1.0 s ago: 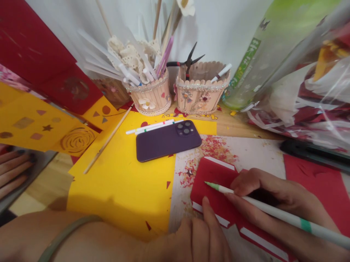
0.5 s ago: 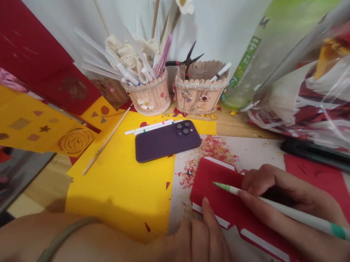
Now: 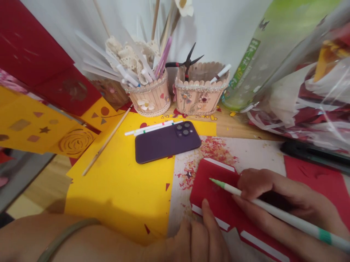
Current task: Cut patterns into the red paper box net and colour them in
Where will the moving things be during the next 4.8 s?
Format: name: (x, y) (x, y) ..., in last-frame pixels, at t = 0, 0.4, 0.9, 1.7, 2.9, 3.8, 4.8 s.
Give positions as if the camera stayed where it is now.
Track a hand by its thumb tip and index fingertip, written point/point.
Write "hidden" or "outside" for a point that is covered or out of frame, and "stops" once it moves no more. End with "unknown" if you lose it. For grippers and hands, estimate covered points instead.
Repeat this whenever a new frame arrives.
white marker with green tip: (280, 214) (273, 217) (272, 214) (282, 210) (285, 213) (284, 212) (280, 209)
left hand: (219, 239)/(209, 218) (221, 240)/(208, 219) (221, 237)/(209, 217) (222, 242)/(209, 217) (201, 176)/(197, 179) (200, 176)/(195, 179) (202, 174)/(198, 178)
right hand: (235, 197)/(248, 210) (228, 201)/(241, 216) (230, 197)/(239, 211) (238, 190)/(249, 202) (233, 189)/(241, 200) (233, 191)/(241, 198) (230, 190)/(238, 198)

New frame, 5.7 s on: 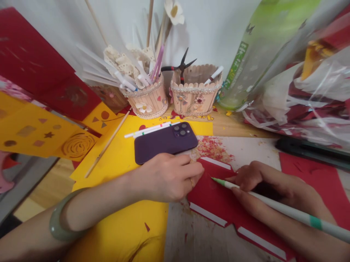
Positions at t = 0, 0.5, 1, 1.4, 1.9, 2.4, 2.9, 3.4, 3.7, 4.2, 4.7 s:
white marker with green tip: (283, 209) (280, 209) (299, 186) (310, 181) (305, 179) (303, 184) (297, 183) (302, 188) (294, 206) (300, 206) (345, 202)
left hand: (196, 174)/(192, 179) (197, 173)/(196, 176) (196, 172)/(202, 173) (201, 177)/(205, 179) (199, 167)/(202, 169) (199, 153)/(196, 148) (189, 176)/(200, 174) (193, 176)/(198, 172) (188, 171)/(196, 173) (187, 172)/(197, 175) (186, 163)/(195, 139)
right hand: (232, 186)/(246, 200) (230, 189)/(240, 199) (244, 168)/(261, 178) (252, 163)/(265, 174) (255, 163)/(268, 174) (254, 169)/(271, 175) (256, 165)/(263, 181) (253, 170)/(267, 187) (242, 190)/(263, 202) (244, 183)/(260, 191) (276, 179)/(285, 188)

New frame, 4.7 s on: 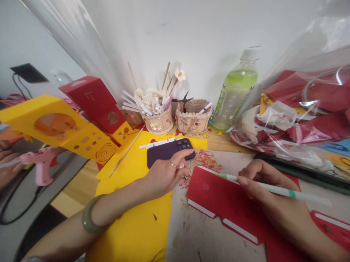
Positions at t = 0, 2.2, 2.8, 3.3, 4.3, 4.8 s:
white marker with green tip: (272, 188) (270, 247) (256, 208) (144, 111) (151, 104) hidden
left hand: (186, 167)/(192, 151) (215, 241)/(216, 226) (212, 212)/(211, 201) (128, 119)/(134, 111) (148, 104)/(148, 97) (152, 103)/(149, 97)

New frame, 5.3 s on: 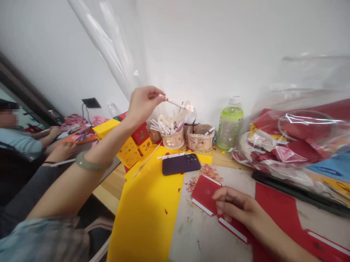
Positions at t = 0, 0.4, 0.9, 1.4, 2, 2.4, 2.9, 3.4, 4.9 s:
white marker with orange tip: (175, 103) (248, 179) (238, 172) (241, 186) (243, 200) (243, 201) (248, 204) (247, 203) (245, 203)
cream lace ribbon: (175, 120) (207, 145) (196, 151) stops
left hand: (165, 101)/(166, 99) (218, 179)/(220, 175) (203, 183)/(198, 196) (199, 205)/(200, 200) (197, 200)/(199, 196) stops
right hand: (214, 198)/(213, 199) (252, 169)/(241, 176) (240, 149)/(251, 170) (218, 180)/(226, 187) (218, 189)/(226, 198) (217, 190)/(225, 200) (220, 193)/(227, 201) (221, 192)/(228, 201) (218, 193)/(225, 202)

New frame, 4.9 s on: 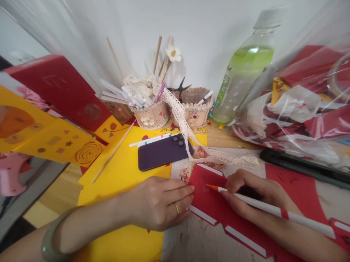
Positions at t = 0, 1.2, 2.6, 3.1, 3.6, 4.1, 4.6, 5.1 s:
white marker with orange tip: (266, 207) (262, 208) (265, 209) (268, 211) (266, 210) (269, 211) (273, 209) (274, 208)
right hand: (222, 191)/(231, 201) (220, 192)/(227, 203) (220, 196)/(231, 207) (220, 194)/(233, 207) (219, 194)/(231, 207) (221, 194)/(236, 208) (226, 189)/(239, 203) (225, 191)/(237, 204)

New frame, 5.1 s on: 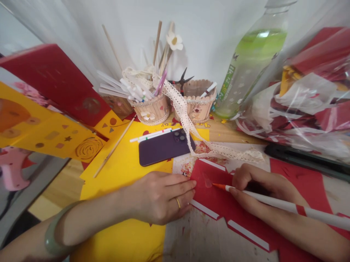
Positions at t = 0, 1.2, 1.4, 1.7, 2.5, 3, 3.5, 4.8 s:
white marker with orange tip: (281, 204) (280, 203) (277, 202) (275, 201) (271, 203) (273, 204) (276, 203) (270, 203)
right hand: (229, 186)/(241, 199) (229, 185)/(241, 197) (229, 185)/(240, 196) (227, 184)/(236, 195) (226, 186)/(235, 197) (225, 186)/(235, 197) (227, 184)/(237, 196) (223, 187)/(232, 198)

